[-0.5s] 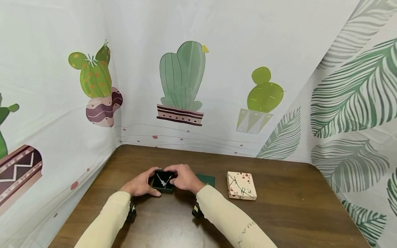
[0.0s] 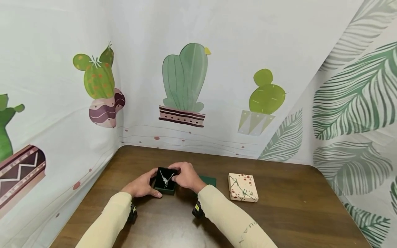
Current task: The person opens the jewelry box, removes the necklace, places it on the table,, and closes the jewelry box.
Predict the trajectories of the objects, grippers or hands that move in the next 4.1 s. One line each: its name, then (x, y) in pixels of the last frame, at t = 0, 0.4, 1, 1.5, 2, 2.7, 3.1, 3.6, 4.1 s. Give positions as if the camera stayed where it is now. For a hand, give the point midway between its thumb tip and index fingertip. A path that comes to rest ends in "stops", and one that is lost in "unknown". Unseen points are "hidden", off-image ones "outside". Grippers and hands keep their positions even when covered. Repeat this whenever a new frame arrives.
black velvet insert pad: (166, 178) (167, 172) (166, 167) (165, 164) (164, 164) (166, 167) stops
silver pendant necklace: (166, 180) (168, 172) (166, 168) (165, 165) (164, 162) (167, 158) (168, 154) (165, 152) (166, 151)
left hand: (163, 183) (163, 183) (159, 164) (160, 164) (161, 165) (161, 167) stops
right hand: (171, 174) (173, 168) (173, 163) (169, 162) (169, 168) (169, 160) (168, 156) (166, 153) (167, 149)

